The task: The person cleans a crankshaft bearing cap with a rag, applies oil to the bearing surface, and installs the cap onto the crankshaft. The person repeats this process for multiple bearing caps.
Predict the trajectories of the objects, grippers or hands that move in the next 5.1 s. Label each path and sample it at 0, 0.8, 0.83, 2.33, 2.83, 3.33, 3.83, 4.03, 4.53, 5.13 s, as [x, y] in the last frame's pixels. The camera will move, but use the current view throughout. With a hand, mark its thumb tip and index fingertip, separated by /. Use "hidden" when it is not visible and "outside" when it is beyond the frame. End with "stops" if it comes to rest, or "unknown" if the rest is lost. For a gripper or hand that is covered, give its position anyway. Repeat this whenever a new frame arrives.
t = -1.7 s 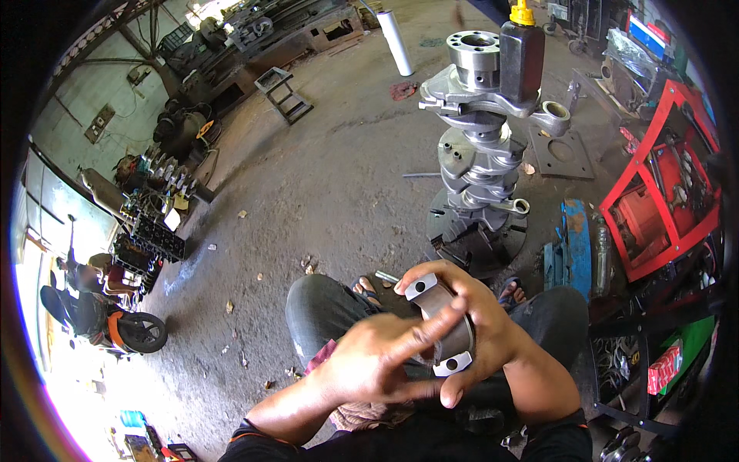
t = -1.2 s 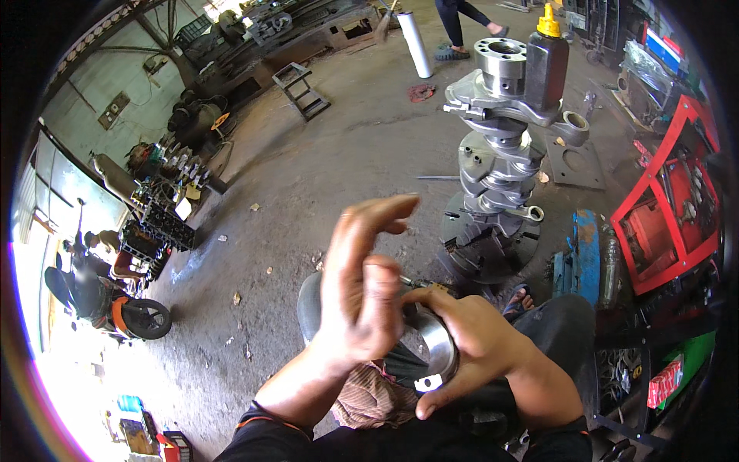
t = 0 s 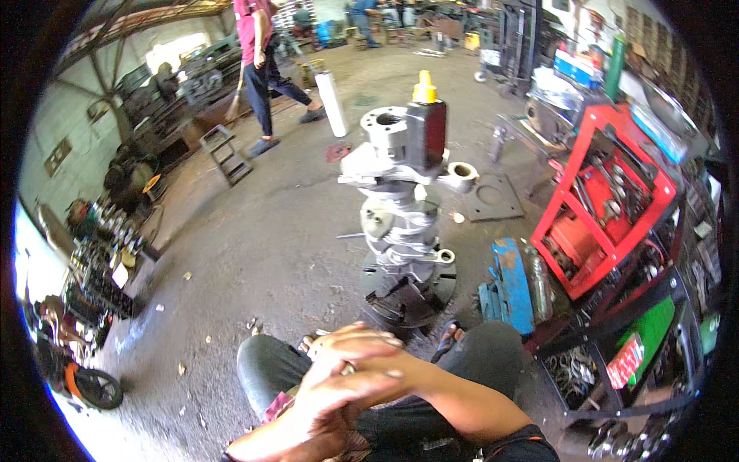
steel bearing cap: hidden [337, 384] [335, 384] [479, 342] [488, 350] stops
clear plastic bag of bearing shells: hidden hidden hidden [441, 449] [434, 421] [363, 240] [360, 278] [379, 281] [384, 285] [394, 298]
left hand: [287, 459]/[372, 376] [343, 404]/[329, 362] [339, 405]/[326, 365] [493, 344]/[480, 325] [475, 326]/[464, 307] [303, 232]/[325, 227] [334, 260]/[337, 248] [350, 268]/[349, 262] [373, 282]/[371, 267] [382, 287]/[382, 275]
right hand: [334, 411]/[313, 359] [366, 373]/[311, 371] [360, 370]/[307, 367] [450, 458]/[450, 435] [447, 445]/[449, 410] [370, 255]/[375, 231] [384, 281]/[381, 258] [410, 265]/[392, 253] [408, 272]/[404, 259] [392, 296]/[402, 270]

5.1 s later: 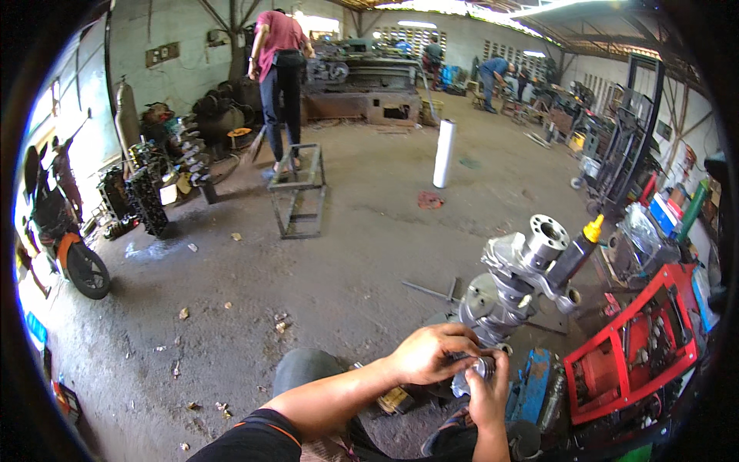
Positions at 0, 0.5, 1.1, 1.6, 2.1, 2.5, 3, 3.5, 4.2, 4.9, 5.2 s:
clear plastic bag of bearing shells: [471, 375] [468, 377] [468, 373] [461, 375] [463, 371] [461, 374] [459, 378] stops
left hand: [470, 364]/[475, 354] [471, 365]/[476, 354] [468, 356]/[465, 363] [471, 348]/[467, 362] [468, 344]/[469, 341] [468, 362]/[472, 349] [465, 367]/[472, 352] [457, 368]/[459, 357] [454, 374]/[461, 364] [466, 354]/[461, 364] [467, 354]/[462, 362]
right hand: [468, 372]/[483, 353] [479, 365]/[478, 357] [480, 361]/[480, 353] [468, 368]/[472, 359] [479, 358]/[474, 354] [483, 358]/[475, 353] [472, 361]/[474, 356] [449, 376]/[472, 359] [458, 372]/[472, 359] [467, 368]/[472, 361] [468, 367]/[470, 362]

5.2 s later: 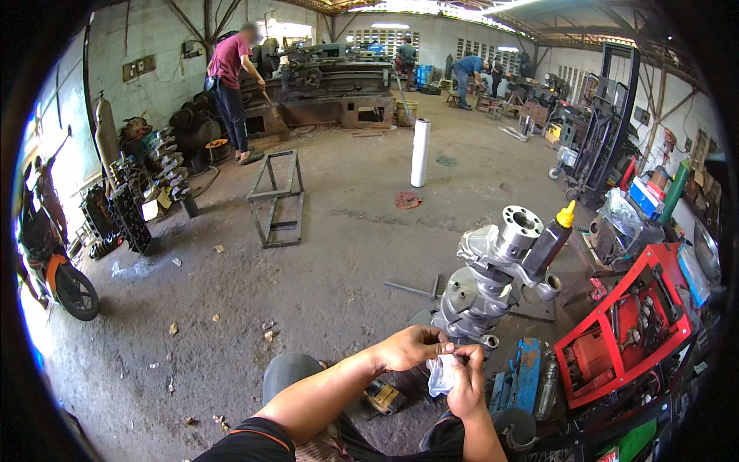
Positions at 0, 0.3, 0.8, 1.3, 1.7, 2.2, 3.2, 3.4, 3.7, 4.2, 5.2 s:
clear plastic bag of bearing shells: [442, 373] [446, 370] [448, 369] [444, 371] [450, 370] [446, 378] [442, 371] [443, 365] [378, 423] [363, 443] outside
curved metal bearing shell: hidden hidden hidden hidden hidden hidden hidden hidden [378, 298] [378, 340] [289, 372]
left hand: [452, 348]/[448, 355] [448, 343]/[448, 336] [447, 356]/[452, 345] [446, 356]/[451, 344] [449, 363]/[452, 352] [445, 364]/[451, 361] [448, 356]/[450, 348] [440, 345]/[442, 338] [361, 301]/[353, 300] [362, 355]/[360, 347] [284, 389]/[285, 383]
right hand: [454, 360]/[456, 355] [461, 359]/[456, 354] [464, 355]/[466, 350] [462, 358]/[467, 349] [467, 358]/[476, 348] [480, 356]/[466, 358] [458, 357]/[465, 348] [467, 356]/[460, 349] [384, 419]/[382, 404] outside/[327, 458] [489, 437]/[553, 418]

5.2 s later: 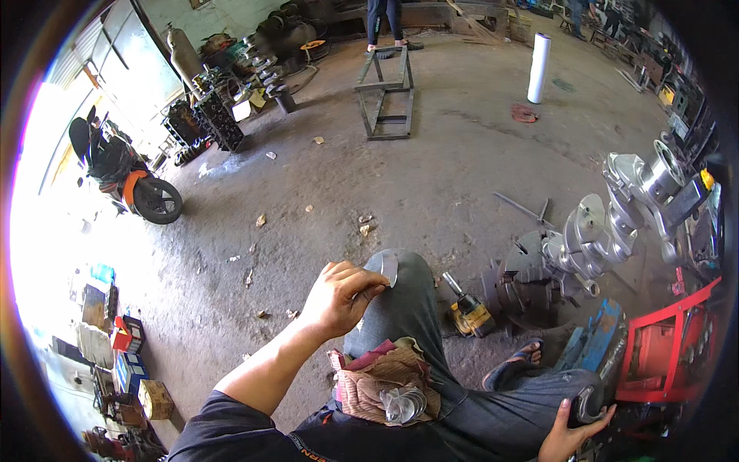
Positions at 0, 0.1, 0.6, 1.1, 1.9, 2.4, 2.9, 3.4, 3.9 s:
steel bearing cap: [588, 405] [588, 403] [590, 406] [588, 413] [598, 405] [661, 304] [588, 272] [594, 250] [612, 251]
curved metal bearing shell: [389, 271] [389, 273] [388, 302] [388, 300] [397, 268] [518, 124] [626, 224] [633, 216] [628, 194]
left hand: [378, 291]/[382, 284] [377, 291]/[379, 284] [373, 310]/[373, 306] [369, 319]/[372, 313] [376, 292]/[386, 276] [446, 138]/[451, 125] [578, 201]/[586, 202] [586, 205]/[590, 210] [585, 219]/[574, 215]
right hand: [561, 400]/[616, 404] [560, 398]/[618, 402] [584, 399]/[610, 403] [568, 413]/[616, 405] [562, 419]/[622, 387] [608, 353]/[676, 259] [567, 314]/[587, 234] [565, 297]/[595, 220] [574, 293]/[620, 219]

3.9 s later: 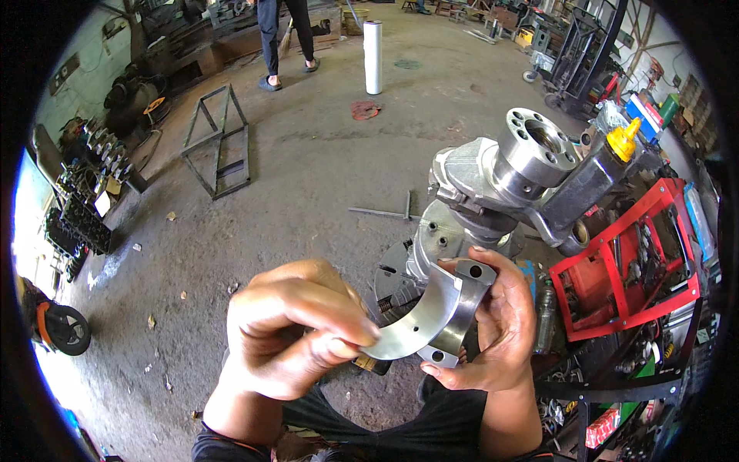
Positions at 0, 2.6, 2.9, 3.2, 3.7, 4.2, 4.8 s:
steel bearing cap: [462, 314] hidden hidden [328, 430] outside outside outside
curved metal bearing shell: [423, 322] [251, 377] [240, 388] stops
brown and pink rag: [304, 453] [304, 453] [304, 453] [309, 458] outside [279, 461] outside
left hand: [360, 355]/[352, 334] [275, 399]/[261, 382] [266, 422]/[245, 405] outside/[284, 443] outside/[277, 459] [252, 452]/[247, 446] [229, 452]/[235, 436]

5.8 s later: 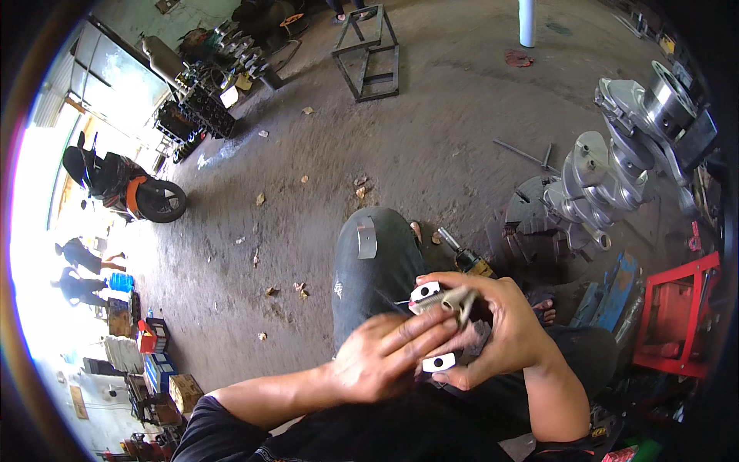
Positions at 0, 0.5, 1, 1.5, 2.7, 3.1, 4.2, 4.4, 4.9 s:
steel bearing cap: [445, 329] [462, 320] [470, 331] [472, 317] [539, 261] [553, 254] [540, 254] [538, 257] [538, 260]
curved metal bearing shell: [366, 237] [366, 237] [366, 237] [366, 237] [366, 237] [366, 237] [357, 241] [358, 259] [360, 267]
brown and pink rag: [453, 323] [459, 303] [405, 412] [485, 314] [495, 414] [496, 422] stops
left hand: [417, 363]/[451, 328] [434, 342]/[466, 312] [357, 380]/[390, 383] [436, 339]/[469, 307] outside/[495, 457] [366, 270]/[359, 247] [345, 263]/[348, 258] [341, 267]/[343, 266] [356, 281]/[361, 273]
right hand: [441, 374]/[425, 285] [454, 372]/[441, 278] [458, 384]/[454, 270] [455, 375]/[461, 260] [513, 309]/[551, 203] [520, 305]/[567, 197] [510, 305]/[556, 197] [508, 307]/[554, 197] [506, 317]/[549, 204]

